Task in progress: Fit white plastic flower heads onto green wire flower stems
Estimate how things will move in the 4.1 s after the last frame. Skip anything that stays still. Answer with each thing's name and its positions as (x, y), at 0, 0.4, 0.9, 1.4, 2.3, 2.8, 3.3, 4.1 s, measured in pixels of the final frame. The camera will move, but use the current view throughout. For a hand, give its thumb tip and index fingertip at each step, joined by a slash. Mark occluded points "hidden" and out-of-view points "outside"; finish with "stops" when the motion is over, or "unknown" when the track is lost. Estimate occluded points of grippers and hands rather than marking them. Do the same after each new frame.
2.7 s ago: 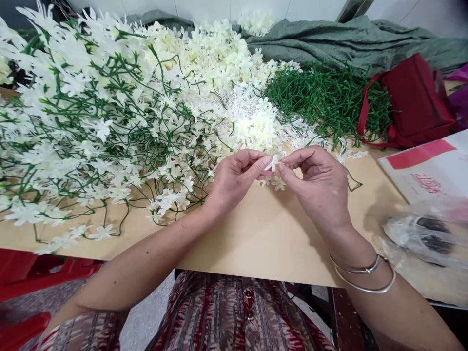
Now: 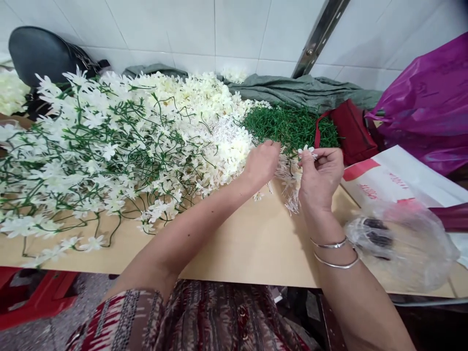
white plastic flower head: (307, 152) (283, 160) (269, 165) (262, 176) (253, 180) stops
green wire flower stem: hidden (246, 167) (243, 174) (245, 177) (246, 184) (243, 189) (243, 194) (243, 195)
bunch of white plastic stamens: (291, 193) (282, 191) (273, 188) hidden hidden hidden hidden hidden
left hand: (271, 154)/(278, 156) (253, 168)/(257, 166) (238, 167)/(256, 169) (250, 174)/(251, 176) (251, 182)/(249, 185) stops
right hand: (302, 150)/(313, 156) (278, 158)/(285, 159) (267, 167)/(271, 164) (260, 176)/(265, 174) (250, 183)/(255, 181) (248, 183)/(255, 182) stops

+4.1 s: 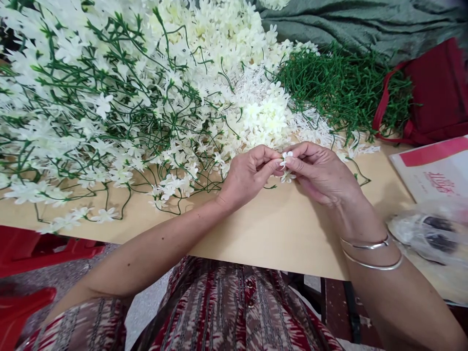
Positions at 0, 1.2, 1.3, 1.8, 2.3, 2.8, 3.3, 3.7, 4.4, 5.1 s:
white plastic flower head: (286, 158) (287, 160) (287, 159) (287, 178) (282, 197) stops
green wire flower stem: (274, 174) (274, 176) (274, 176) (269, 181) (256, 198) (256, 198) (256, 198) (256, 198) (256, 198) (268, 201)
white plastic flower head: (287, 176) (287, 176) (287, 176) (286, 172) (284, 166) (277, 148) (269, 147) (271, 145) (284, 154) (310, 142)
bunch of white plastic stamens: hidden hidden hidden hidden (326, 196) (308, 172) (290, 158) (289, 155) (298, 160) (309, 167)
left hand: (290, 160)/(280, 164) (282, 162)/(279, 167) (283, 161)/(279, 166) (278, 185)/(280, 191) (285, 162)/(286, 163) (274, 150)/(272, 148) (271, 144)/(268, 148) (269, 143)/(268, 145) (282, 157)/(288, 156) (285, 196)/(289, 197)
right hand: (283, 162)/(292, 161) (285, 162)/(290, 162) (282, 162)/(289, 162) (288, 176)/(292, 176) (292, 160)/(288, 162) (300, 149)/(300, 155) (295, 156)/(295, 161) (292, 157)/(291, 163) (280, 156)/(297, 150) (301, 143)/(311, 145)

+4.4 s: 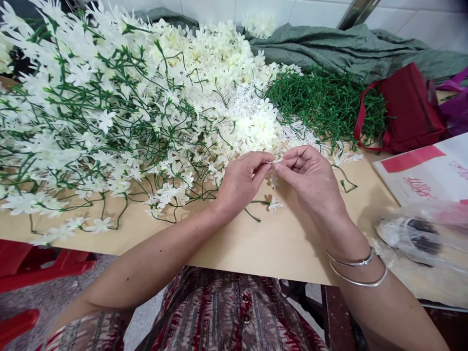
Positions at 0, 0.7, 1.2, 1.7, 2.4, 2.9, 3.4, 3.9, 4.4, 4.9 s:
white plastic flower head: (273, 204) (273, 204) (279, 199) (273, 191) (270, 193) (271, 194) (271, 194) (271, 193) (271, 195) (273, 201)
green wire flower stem: (253, 206) (263, 207) (269, 209) (260, 194) (260, 195) (260, 196) (260, 195) (262, 196) (263, 197) (263, 202)
white plastic flower head: (275, 163) (297, 152) (296, 153) (275, 175) (269, 177) (264, 178) (259, 180) (262, 178) (264, 180) (264, 188)
bunch of white plastic stamens: (288, 168) (298, 175) (299, 176) hidden hidden hidden hidden hidden hidden hidden
left hand: (273, 166)/(278, 165) (276, 203)/(281, 203) (269, 210)/(270, 214) (260, 187)/(254, 189) (260, 183)/(254, 185) (261, 184)/(251, 189) (257, 186)/(251, 192) (257, 185)/(253, 189) (259, 186)/(253, 189) (260, 189)/(255, 195)
right hand: (271, 165)/(287, 159) (289, 153)/(299, 155) (287, 156)/(292, 159) (271, 178)/(273, 179) (263, 180)/(270, 182) (257, 180)/(265, 180) (251, 184)/(261, 184) (260, 179)/(260, 173) (255, 190)/(264, 183) (256, 195)/(264, 190)

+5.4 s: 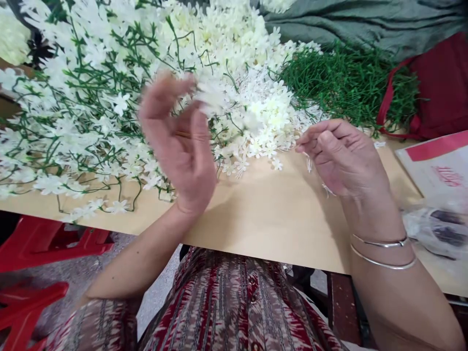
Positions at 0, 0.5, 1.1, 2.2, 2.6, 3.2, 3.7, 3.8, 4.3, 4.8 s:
green wire flower stem: (199, 102) (180, 140) (180, 140) (180, 140) (180, 140) (180, 140) hidden hidden hidden hidden
white plastic flower head: (212, 96) (173, 127) stops
white plastic flower head: (277, 164) (277, 164) (273, 171) (267, 159) (269, 160) (273, 161) (274, 155) (274, 155) (287, 157) (284, 160)
left hand: (201, 129)/(182, 93) (247, 157)/(277, 140) (269, 174)/(274, 173) (267, 164)/(264, 161) (272, 165)/(268, 163) (269, 172)/(272, 165) (267, 171)/(269, 163) (268, 172)/(269, 161) (289, 131)/(299, 119) (292, 99)/(296, 105)
right hand: (314, 135)/(310, 135) (291, 153)/(293, 153) (274, 168)/(278, 173) (278, 160)/(287, 158) (271, 162)/(274, 174) (269, 163)/(270, 157) (275, 157)/(276, 164) (276, 156)/(278, 162) (287, 159)/(285, 164) (281, 164)/(276, 166)

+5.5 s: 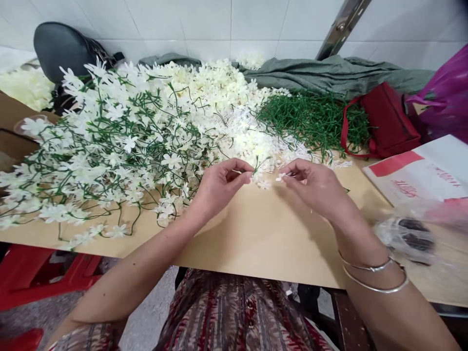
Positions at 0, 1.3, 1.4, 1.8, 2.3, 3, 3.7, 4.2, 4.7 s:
white plastic flower head: (281, 177) (289, 160) (291, 167) (275, 180) (265, 185) (260, 187) (262, 186) (265, 187) (266, 205)
green wire flower stem: (255, 169) (254, 191) (254, 196) (247, 200) (250, 203) (249, 205) (251, 205) (254, 210) (246, 219)
left hand: (252, 175)/(250, 175) (263, 193)/(262, 189) (262, 190)/(261, 189) (258, 185)/(259, 186) (263, 188)/(259, 194) (259, 188)/(256, 196) (260, 190)/(259, 194) (261, 190)/(260, 192) (263, 201)/(262, 203)
right hand: (283, 177)/(281, 178) (284, 163)/(290, 163) (285, 167)/(290, 167) (273, 183)/(277, 182) (262, 186)/(268, 186) (256, 188)/(263, 188) (260, 186)/(264, 186) (266, 180)/(272, 177) (292, 166)/(293, 169)

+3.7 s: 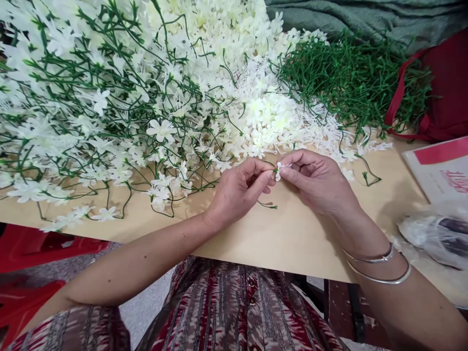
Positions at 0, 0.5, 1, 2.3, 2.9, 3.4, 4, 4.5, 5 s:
white plastic flower head: (279, 171) (283, 172) (280, 194) (278, 200) (278, 200) (278, 200) (278, 200) (294, 198) (270, 220)
green wire flower stem: (262, 193) (266, 200) (254, 209) (247, 205) (247, 205) (247, 205) (260, 204) (272, 204) (254, 197)
white plastic flower head: hidden hidden hidden (292, 140) (302, 147) (307, 146) (343, 132) (336, 135) (294, 171)
bunch of white plastic stamens: hidden hidden (327, 184) (325, 164) hidden hidden (332, 168) (330, 168) hidden
left hand: (274, 175)/(272, 179) (277, 175)/(274, 178) (276, 188)/(274, 190) (288, 136)/(281, 141) (306, 152)/(295, 156) (307, 152)/(300, 156) (266, 216)/(280, 218) (273, 227)/(263, 228) (273, 173)/(266, 175)
right hand: (276, 170)/(279, 170) (285, 163)/(291, 160) (314, 146)/(314, 150) (312, 149)/(328, 142) (296, 154)/(313, 143) (297, 152)/(304, 141) (340, 131)/(348, 130) (332, 134)/(341, 133) (290, 170)/(287, 168)

